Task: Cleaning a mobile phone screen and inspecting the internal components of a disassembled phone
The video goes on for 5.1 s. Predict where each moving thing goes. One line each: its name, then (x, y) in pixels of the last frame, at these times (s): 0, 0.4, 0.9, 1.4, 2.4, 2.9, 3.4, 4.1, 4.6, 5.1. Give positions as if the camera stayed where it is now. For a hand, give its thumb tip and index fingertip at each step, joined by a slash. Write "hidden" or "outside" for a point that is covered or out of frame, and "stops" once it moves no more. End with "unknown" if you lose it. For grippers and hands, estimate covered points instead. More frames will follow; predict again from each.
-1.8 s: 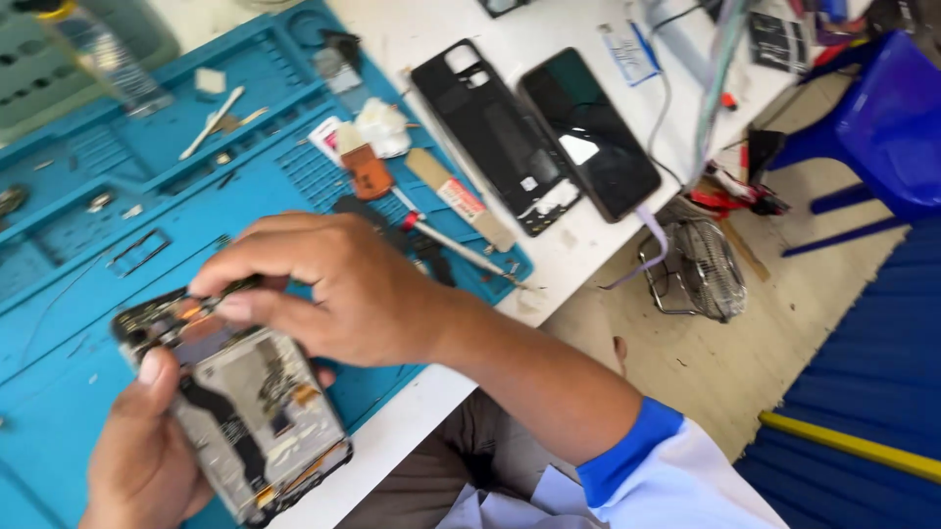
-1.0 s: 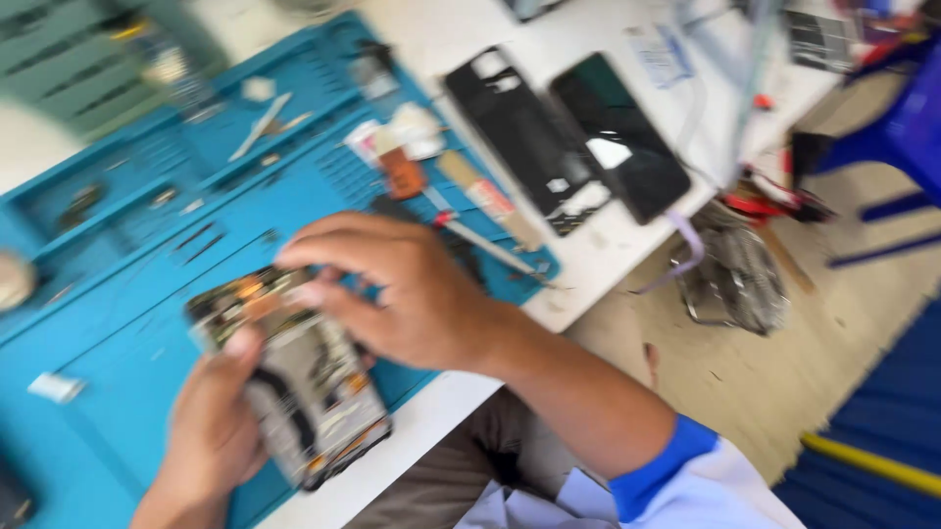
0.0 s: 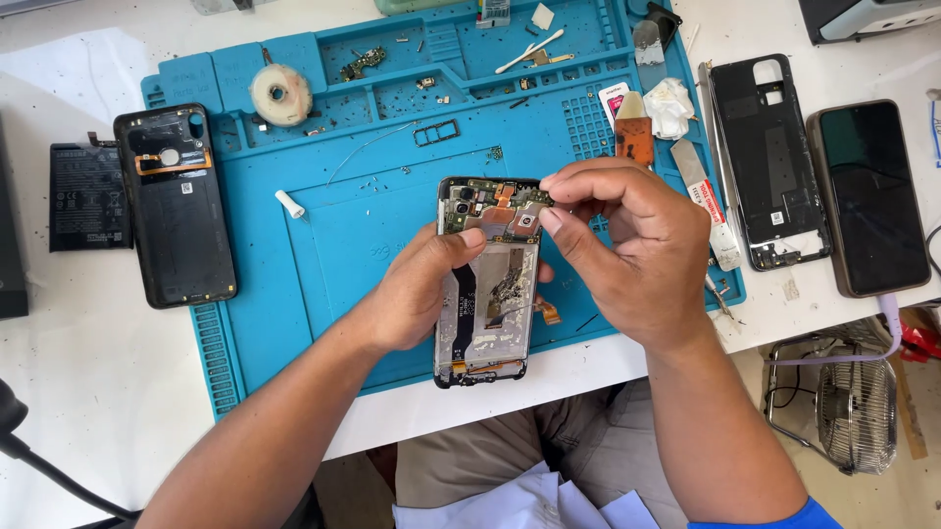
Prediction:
disassembled phone with exposed circuit board: (487, 281) (485, 283) (493, 274) (484, 280) (473, 262) (484, 263) stops
left hand: (480, 233)/(530, 213) (481, 237)/(525, 217) (482, 241)/(533, 225) (473, 251)/(520, 261) (462, 212)/(517, 208) (462, 221)/(518, 208) (467, 216)/(521, 198) (461, 219)/(515, 210) (464, 208)/(518, 198) (460, 215)/(522, 211)
right hand: (547, 209)/(558, 193) (549, 212)/(565, 203) (549, 209)/(580, 195) (582, 222)/(612, 204) (805, 392)/(811, 394) (794, 378)/(803, 377) (769, 380)/(764, 369) (762, 379)/(755, 363) (759, 371)/(753, 359) (765, 368)/(759, 356)

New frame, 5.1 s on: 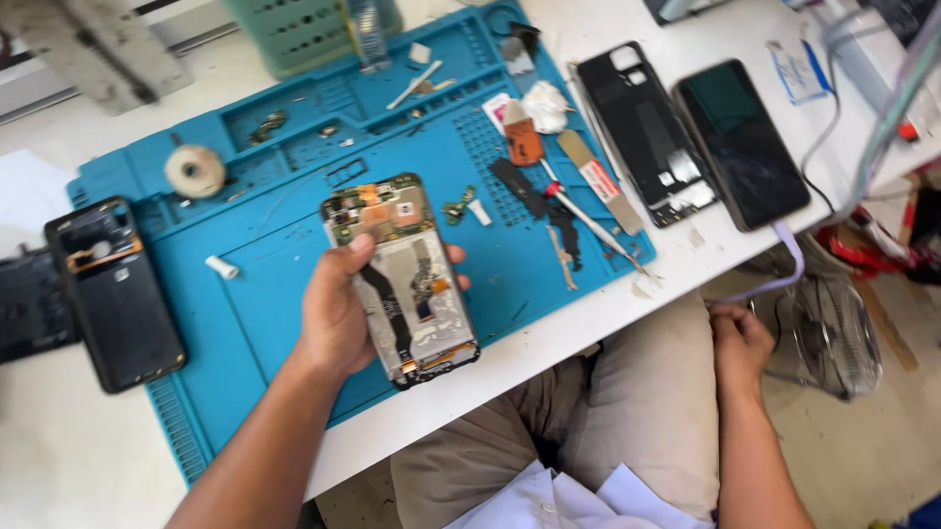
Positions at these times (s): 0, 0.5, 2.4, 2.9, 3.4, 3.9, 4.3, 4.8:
disassembled phone with exposed circuit board: (400, 279) (397, 273) (378, 259) (389, 259) (385, 253) (400, 265) (408, 283) (416, 289)
left hand: (364, 243)/(428, 227) (363, 245)/(415, 224) (340, 232)/(416, 215) (350, 231)/(422, 213) (347, 228)/(410, 208) (365, 231)/(430, 214) (380, 249)/(445, 220) (387, 268)/(446, 226)
right hand: (721, 321)/(713, 311) (798, 294)/(815, 274) unknown

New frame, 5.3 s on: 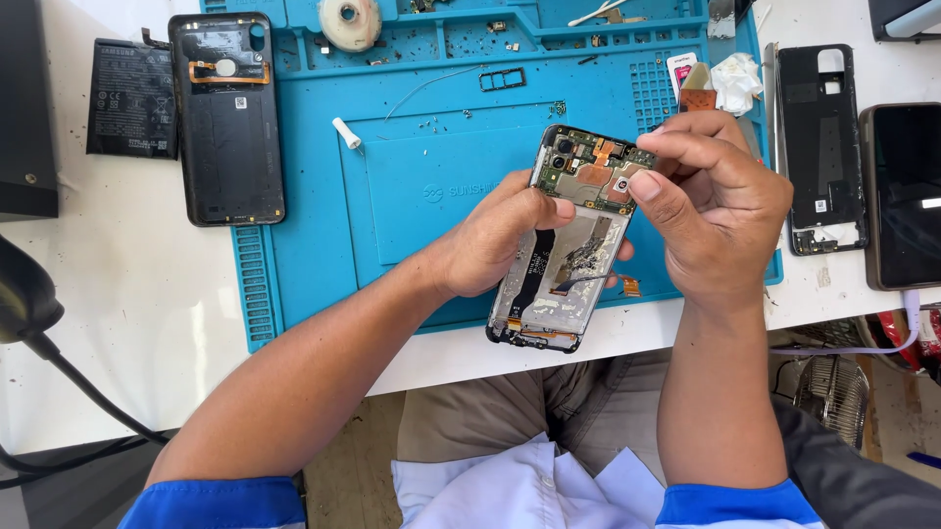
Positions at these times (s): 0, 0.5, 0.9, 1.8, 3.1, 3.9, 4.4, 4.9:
left hand: (566, 210)/(628, 191) (555, 187)/(622, 193) (556, 184)/(620, 193) (552, 179)/(626, 197) (561, 170)/(574, 180) (566, 162)/(561, 157) (561, 169)/(578, 175) (580, 172)/(590, 176)
right hand: (636, 175)/(648, 140) (635, 173)/(647, 133) (637, 171)/(649, 130) (641, 180)/(650, 134) (634, 171)/(641, 132) (632, 166)/(639, 129) (628, 171)/(642, 128) (613, 180)/(624, 134)

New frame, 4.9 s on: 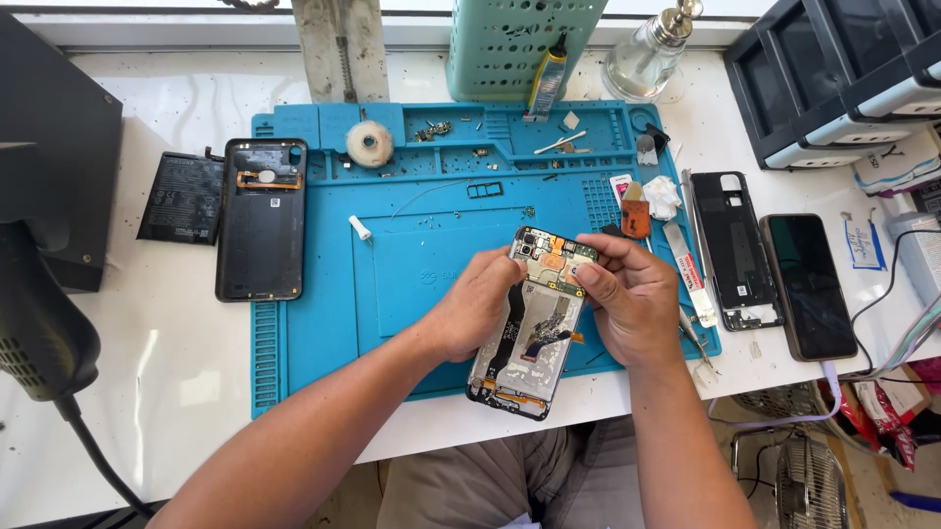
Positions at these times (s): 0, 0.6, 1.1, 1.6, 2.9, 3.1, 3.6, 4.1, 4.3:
left hand: (547, 261)/(556, 264) (543, 265)/(554, 271) (522, 256)/(530, 267) (528, 264)/(530, 265) (532, 258)/(565, 262) (536, 259)/(564, 260) (533, 262)/(544, 289) (532, 262)/(541, 294) (540, 262)/(549, 287)
right hand: (575, 268)/(581, 233) (580, 262)/(585, 241) (599, 267)/(589, 238) (590, 269)/(586, 244) (562, 292)/(592, 243) (562, 292)/(592, 245) (564, 294)/(597, 249) (564, 290)/(593, 246) (562, 290)/(587, 244)

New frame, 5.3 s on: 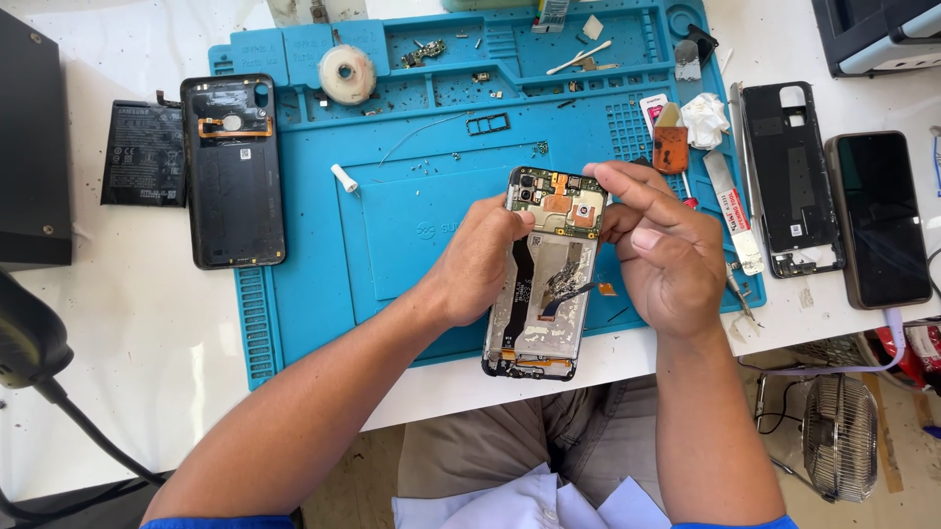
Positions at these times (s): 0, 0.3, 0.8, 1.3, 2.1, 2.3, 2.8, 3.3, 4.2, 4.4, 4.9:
left hand: (538, 216)/(550, 242) (535, 217)/(549, 243) (547, 221)/(556, 251) (551, 230)/(564, 250) (562, 232)/(578, 253) (559, 233)/(578, 252) (561, 240)/(578, 259) (557, 236)/(576, 254) (559, 232)/(583, 243) (556, 235)/(582, 246) (552, 233)/(574, 250)
right hand: (633, 237)/(608, 166) (617, 224)/(605, 170) (605, 214)/(616, 188) (605, 212)/(622, 185) (606, 210)/(604, 186) (610, 213)/(603, 193) (615, 214)/(614, 194) stops

